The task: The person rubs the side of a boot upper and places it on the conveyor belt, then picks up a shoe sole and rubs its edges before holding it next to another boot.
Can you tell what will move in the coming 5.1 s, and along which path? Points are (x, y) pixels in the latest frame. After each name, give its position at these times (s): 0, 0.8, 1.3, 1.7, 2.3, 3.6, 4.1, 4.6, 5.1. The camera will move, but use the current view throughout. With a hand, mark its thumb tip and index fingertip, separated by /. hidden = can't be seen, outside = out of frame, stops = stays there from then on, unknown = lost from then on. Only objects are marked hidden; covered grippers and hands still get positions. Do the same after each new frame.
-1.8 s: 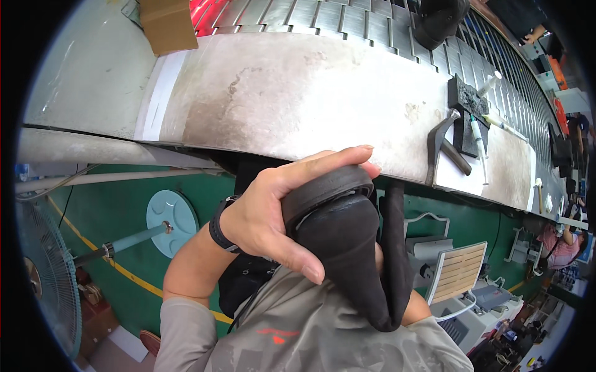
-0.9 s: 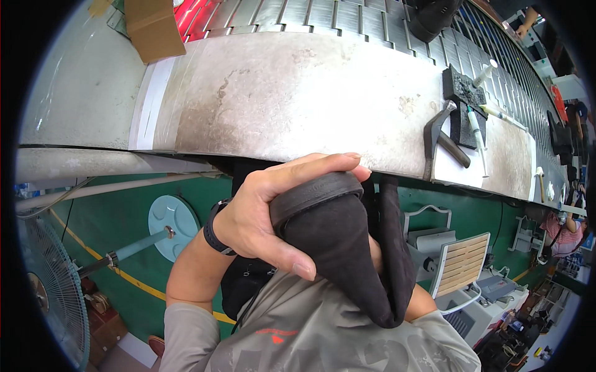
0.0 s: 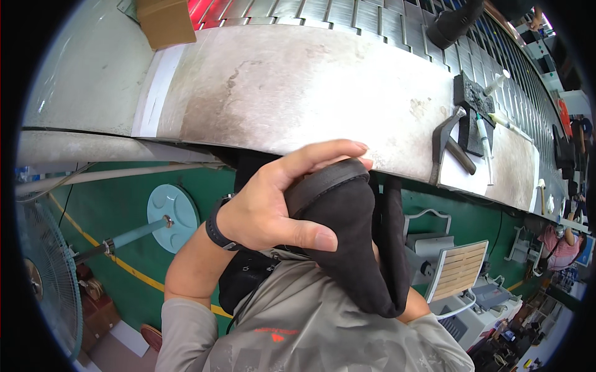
black suede boot with sole: (352, 234) (348, 237) (349, 230) (348, 250) (358, 113) (362, 46) (350, 73) (353, 72) (382, 4)
left hand: (333, 252)/(357, 148) (324, 217)/(333, 155) (328, 195)/(322, 138) (340, 231)/(343, 147) (385, 143)/outside (374, 60)/(341, 4) (359, 50)/(341, 2) (360, 52)/outside (351, 62)/outside
right hand: (330, 256)/(328, 240) (328, 256)/(325, 239) (326, 256)/(325, 238) (325, 255)/(324, 234) (352, 141)/(379, 119) (389, 17)/outside (371, 33)/(374, 15) outside unknown

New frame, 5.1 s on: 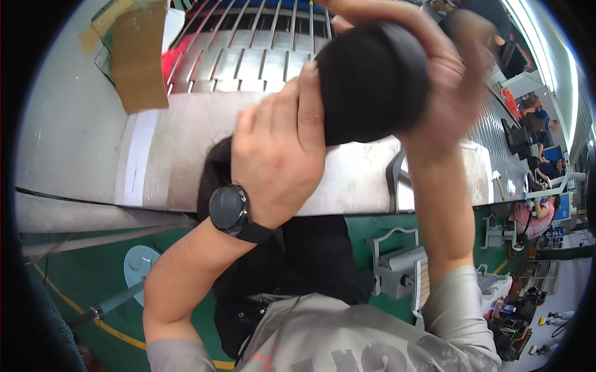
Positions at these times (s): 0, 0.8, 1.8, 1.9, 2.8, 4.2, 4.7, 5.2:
black suede boot with sole: (349, 98) (302, 198) (255, 175) (252, 174) (254, 174) (283, 140) (293, 130) (294, 129)
left hand: (319, 134)/(304, 68) (309, 227)/(312, 165) (319, 227)/(309, 154) (320, 226)/(306, 154) (322, 233)/(318, 156) (303, 110)/(286, 54) (348, 117)/(306, 74) (321, 102)/(296, 44)
right hand: (457, 39)/(347, 21) (330, 212)/(354, 202) (341, 173)/(358, 191) (341, 161)/(355, 186) (329, 177)/(355, 185) (385, 85)/(347, 62) (401, 46)/(376, 38) (392, 36)/(360, 28)

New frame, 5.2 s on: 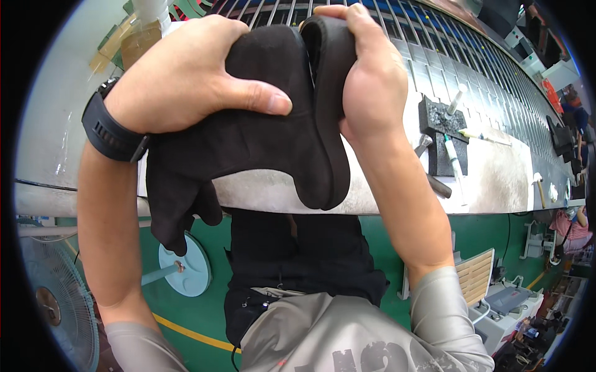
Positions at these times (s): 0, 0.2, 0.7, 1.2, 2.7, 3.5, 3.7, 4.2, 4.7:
black suede boot with sole: (256, 130) (259, 133) (279, 116) (311, 249) (297, 177) (308, 174) (308, 174) (304, 176) (330, 170)
left hand: (275, 99)/(252, 43) (286, 104)/(250, 42) (295, 147)/(238, 69) (280, 285)/(272, 212) (280, 204)/(289, 158) (324, 254)/(297, 174) (321, 253)/(296, 175) (322, 249)/(293, 173) (344, 201)/(316, 116)
right hand: (353, 6)/(325, 8) (343, 8)/(306, 17) (357, 16)/(320, 21) (386, 305)/(353, 143) (299, 231)/(296, 198) (338, 218)/(355, 197) (339, 219)/(355, 198) (333, 199)/(348, 192) (368, 175)/(341, 150)

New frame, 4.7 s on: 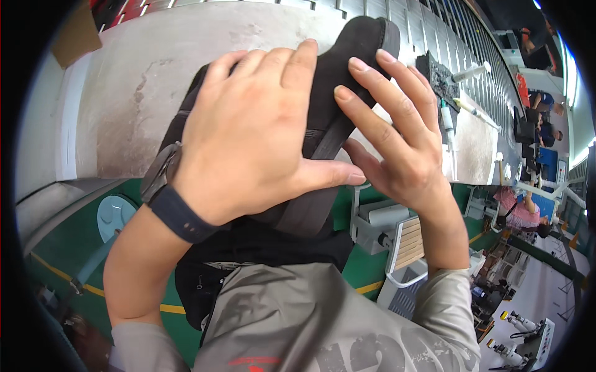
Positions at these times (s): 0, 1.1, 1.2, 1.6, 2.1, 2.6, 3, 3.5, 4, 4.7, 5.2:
black suede boot with sole: (319, 121) (320, 119) (325, 112) (334, 116) (342, 108) (325, 114) (303, 142) (318, 139) (300, 148) (324, 103) (474, 151)
left hand: (333, 166)/(311, 40) (336, 161)/(317, 50) (339, 156)/(318, 51) (339, 156)/(321, 54) (342, 159)/(327, 55) (344, 135)/(311, 59) (314, 98)/(288, 68) (320, 103)/(290, 75) (322, 114)/(288, 59) (360, 125)/(321, 54) (402, 195)/(434, 16)
right hand: (364, 132)/(341, 96) (357, 127)/(388, 112) (354, 140)/(377, 135) (347, 113)/(363, 142) (365, 95)/(355, 117) outside/(331, 7) (353, 110)/(355, 141) (345, 157)/(344, 179) (391, 100)/(368, 107) outside/(331, 3) unknown

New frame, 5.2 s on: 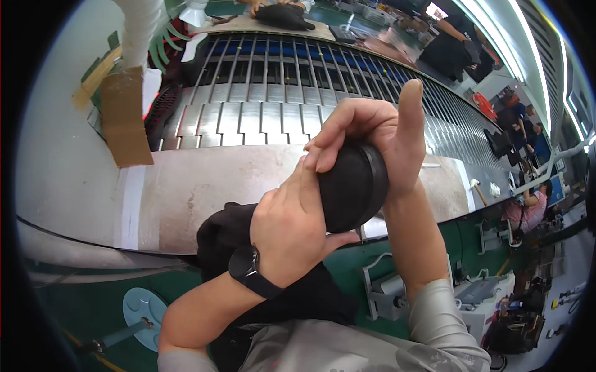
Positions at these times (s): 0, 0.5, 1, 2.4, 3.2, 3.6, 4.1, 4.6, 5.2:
black suede boot with sole: (335, 200) (314, 252) (253, 189) (249, 200) (259, 205) (267, 206) (257, 197) (250, 197) (232, 185)
left hand: (346, 239)/(313, 152) (304, 249)/(294, 187) (285, 251)/(276, 196) (289, 227)/(287, 199) (287, 224)/(290, 196) (291, 222)/(303, 190) (296, 229)/(311, 200) (299, 241)/(306, 209) (224, 214)/(208, 141)
right hand: (418, 78)/(321, 139) (328, 244)/(324, 224) (350, 229)/(341, 221) (310, 197)/(298, 197) (334, 247)/(313, 235) (339, 233)/(332, 252) (352, 189)/(313, 170) (307, 179)/(304, 166) (234, 187)/(256, 127)

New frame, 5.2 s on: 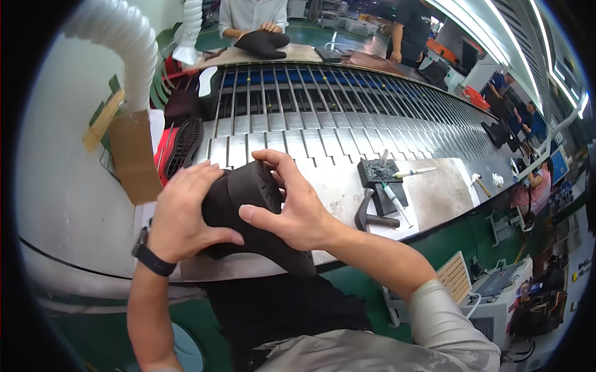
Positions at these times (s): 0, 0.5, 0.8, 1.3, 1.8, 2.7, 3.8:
black suede boot with sole: (244, 209) (323, 210) (332, 210) (302, 204) (265, 214) (300, 296) (306, 86)
left hand: (239, 236)/(218, 172) (297, 246)/(293, 193) (309, 251)/(307, 195) (331, 267)/(322, 225) (195, 226)/(221, 185) (275, 268)/(253, 211) (259, 247)/(250, 235)
right hand: (246, 210)/(260, 155) (360, 180)/(333, 156) (366, 198)/(345, 168) (357, 267)/(363, 194) (321, 289)/(336, 226) (305, 297)/(307, 280) (298, 100)/(305, 94)

